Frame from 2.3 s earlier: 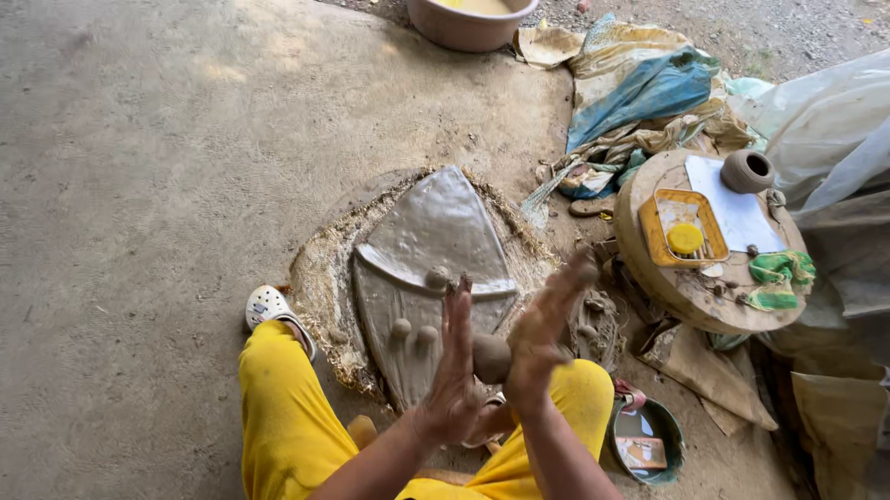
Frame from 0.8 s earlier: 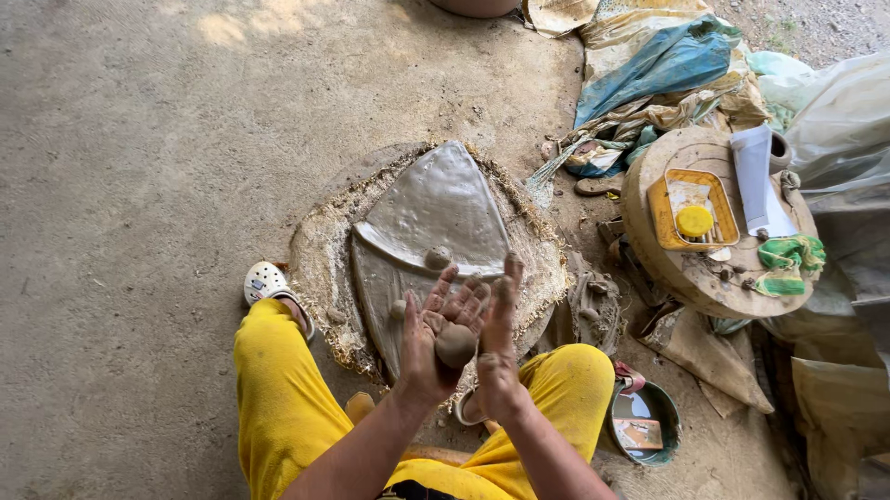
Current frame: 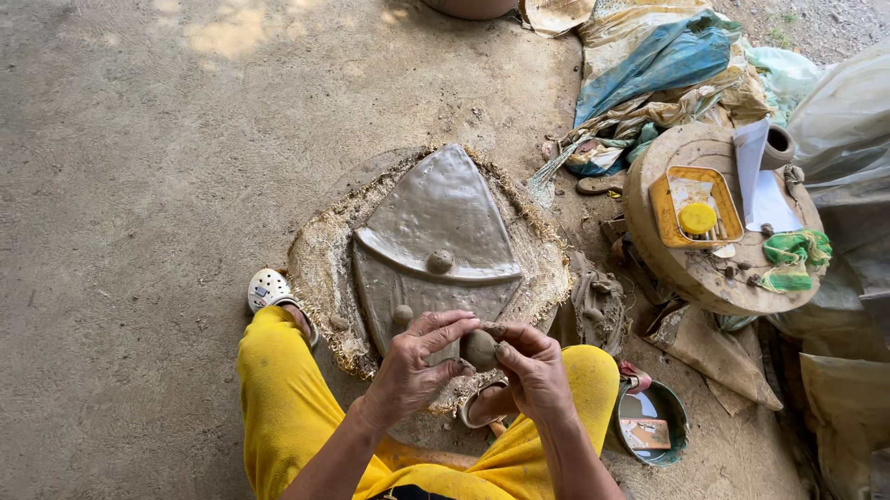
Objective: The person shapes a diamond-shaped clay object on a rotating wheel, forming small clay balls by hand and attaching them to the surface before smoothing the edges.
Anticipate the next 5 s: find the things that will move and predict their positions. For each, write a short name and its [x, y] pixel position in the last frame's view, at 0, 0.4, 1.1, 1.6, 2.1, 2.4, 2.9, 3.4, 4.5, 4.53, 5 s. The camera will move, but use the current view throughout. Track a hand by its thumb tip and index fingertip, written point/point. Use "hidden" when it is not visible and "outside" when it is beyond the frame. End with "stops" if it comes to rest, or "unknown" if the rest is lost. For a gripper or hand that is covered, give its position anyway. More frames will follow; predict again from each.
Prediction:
large gray clay ball: [478, 349] [479, 349] [480, 349] [484, 350] [529, 337] [546, 339] [559, 343] [538, 348] hidden hidden hidden
diamond-shaped clay slab on burlap-covered wheel: [437, 268] [437, 268] [437, 268] [437, 268] [433, 270] [433, 268] [440, 264] [439, 260] [430, 253] [426, 256] [423, 248]
left hand: [475, 374]/[480, 325] [470, 359]/[473, 333] [472, 365]/[471, 326] [475, 365]/[479, 333] [363, 364]/[352, 379] [367, 363]/[375, 374] [467, 404]/[471, 422] [439, 400]/[428, 383] [441, 421]/[438, 412] [441, 427]/[437, 417] [476, 451]/[477, 423]
right hand: [502, 348]/[498, 327] [498, 357]/[493, 329] [502, 354]/[493, 327] [513, 356]/[498, 326] [553, 341]/[547, 325] [568, 345]/[563, 329] [587, 350]/[577, 331] [558, 345]/[555, 320] [671, 299]/[675, 290] [674, 298]/[678, 288] [712, 245]/[713, 231]

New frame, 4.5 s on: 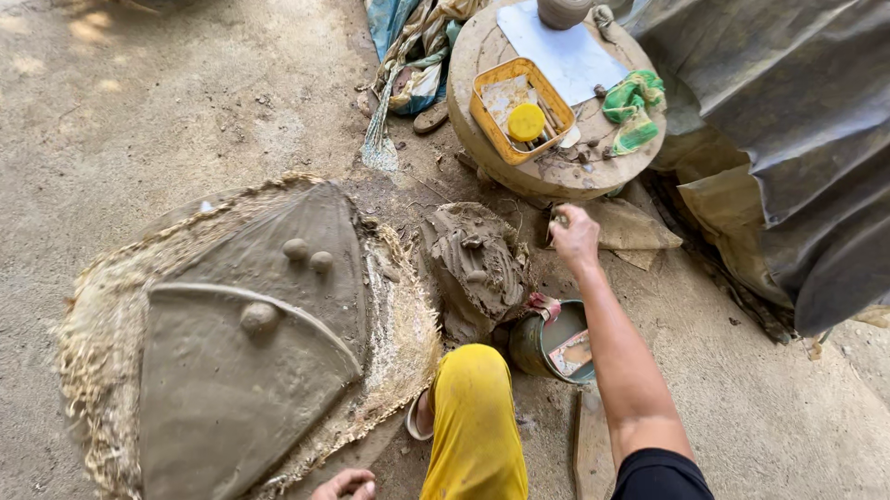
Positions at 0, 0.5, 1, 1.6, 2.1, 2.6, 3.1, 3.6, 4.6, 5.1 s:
diamond-shaped clay slab on burlap-covered wheel: [254, 337] [246, 333] [238, 346] [211, 360] [211, 360] [264, 329] [303, 328] [266, 332] [258, 332] [249, 326]
clay-covered metal fork: hidden hidden hidden hidden [568, 159] [567, 197] [414, 477] outside outside [371, 497]
left hand: [378, 477]/[374, 463] [426, 473]/[422, 436] [426, 478]/[415, 457] [420, 471]/[413, 457] [418, 473]/[415, 463] [428, 426]/[429, 409] outside [290, 499]/[271, 477] outside/[285, 474] outside/[287, 473]
right hand: [555, 226]/[556, 212] [576, 141]/[572, 124] [593, 142]/[583, 125] [582, 166]/[578, 145] [583, 154]/[572, 131] [574, 197]/[580, 196] [417, 492]/[405, 476] outside outside/[350, 497] [366, 492]/[362, 489]

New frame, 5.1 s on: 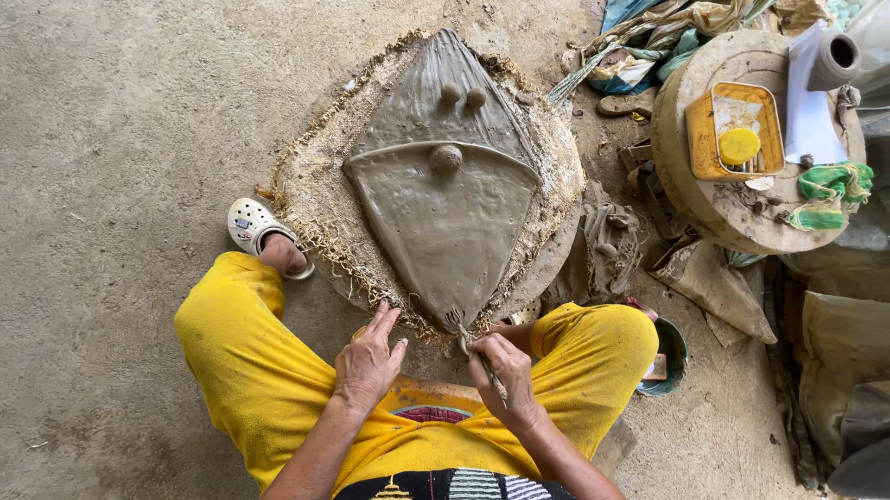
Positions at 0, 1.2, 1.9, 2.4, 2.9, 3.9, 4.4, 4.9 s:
large gray clay ball: hidden hidden [367, 342] [420, 339] [447, 347] [475, 313] [463, 319] [465, 322]
clay-covered metal fork: [478, 357] [477, 356] [662, 322] [731, 238] [750, 155] hidden hidden hidden
left hand: [404, 345]/[394, 309] [406, 342]/[395, 306] [379, 329]/[377, 302] [446, 343]/[441, 321] [462, 346]/[460, 331] [406, 320]/[375, 272] [407, 326]/[376, 273] [390, 322]/[368, 278]
right hand: [476, 351]/[474, 347] [469, 346]/[468, 339] [639, 304]/[635, 295] [727, 238]/[736, 231] [747, 158]/[763, 151] [484, 327]/[479, 292] [474, 333]/[461, 302] [478, 346]/[455, 311]

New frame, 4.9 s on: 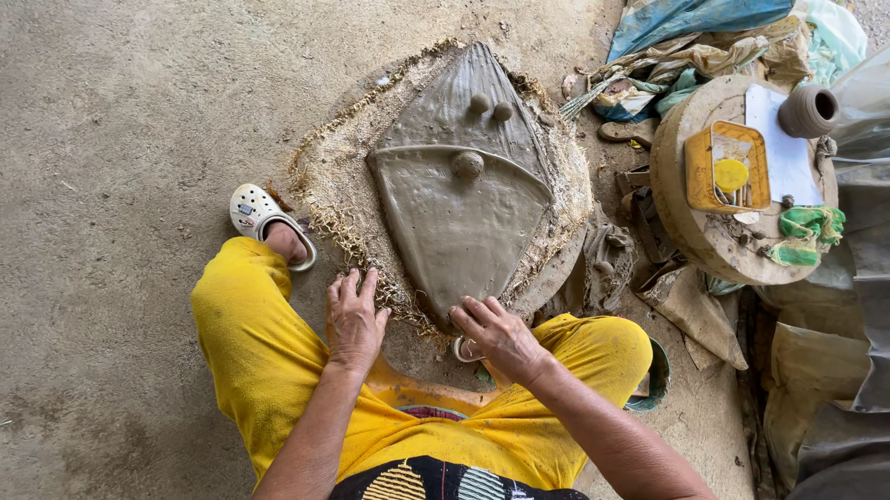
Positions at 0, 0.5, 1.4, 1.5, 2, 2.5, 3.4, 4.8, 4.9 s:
left hand: [388, 314]/[371, 269] [388, 313]/[370, 269] [388, 312]/[369, 269] [388, 313]/[369, 269] [388, 314]/[368, 269] [380, 306]/[362, 273] [354, 298]/[346, 261] [361, 301]/[354, 269] [362, 304]/[356, 270]
right hand: [472, 344]/[454, 307] [468, 353]/[440, 316] [470, 351]/[442, 313] [472, 354]/[442, 328] [470, 340]/[446, 320] [477, 327]/[474, 301] [466, 348]/[476, 304] [475, 347]/[458, 300] [481, 347]/[463, 295]

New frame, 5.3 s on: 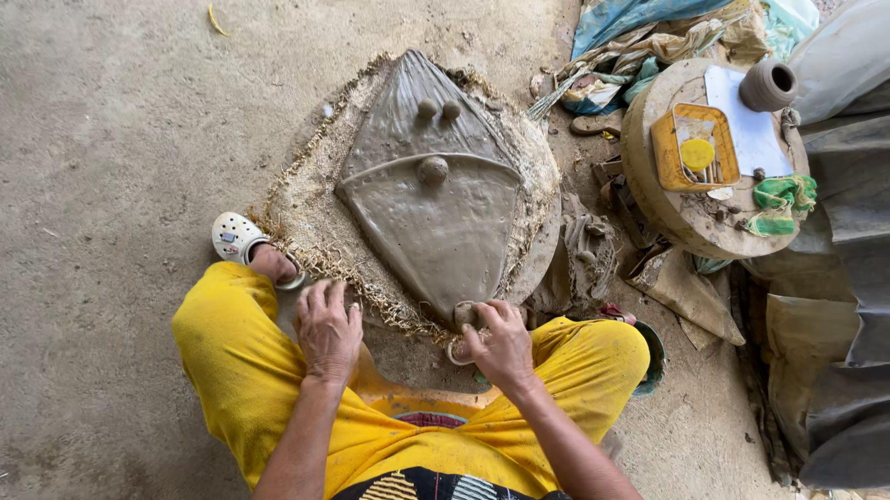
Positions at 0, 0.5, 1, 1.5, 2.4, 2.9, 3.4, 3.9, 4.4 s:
left hand: [357, 311]/[340, 284] [369, 328]/[348, 293] [373, 332]/[351, 295] [373, 334]/[352, 296] [364, 331]/[343, 294] [360, 327]/[334, 287] [366, 321]/[332, 286] [364, 321]/[334, 285] [368, 327]/[343, 296]
right hand: [470, 327]/[480, 305] [467, 317]/[480, 308] [474, 325]/[482, 299] [487, 331]/[484, 298] [483, 358]/[512, 318] [474, 357]/[502, 316] [492, 343]/[500, 304] [493, 342]/[488, 300] [492, 351]/[505, 306]

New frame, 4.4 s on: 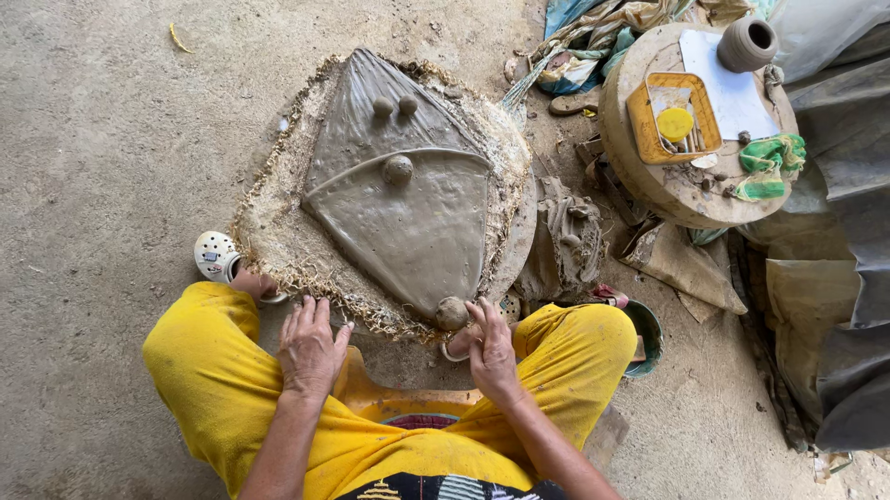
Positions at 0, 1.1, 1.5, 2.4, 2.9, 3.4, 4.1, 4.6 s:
large gray clay ball: [451, 312] [474, 305] [473, 307] [471, 311] [470, 308] stops
left hand: [350, 329]/[323, 299] [357, 337]/[317, 297] [363, 339]/[324, 300] [357, 336]/[317, 295] [354, 333]/[314, 293] [348, 335]/[313, 294] [313, 323]/[287, 291] [328, 326]/[314, 291]
right hand: [475, 344]/[484, 298] [451, 325]/[489, 290] [448, 319]/[472, 285] [489, 345]/[487, 341] [458, 323]/[486, 296] [469, 332]/[481, 294] [538, 277]/[533, 267] [702, 272]/[692, 261]

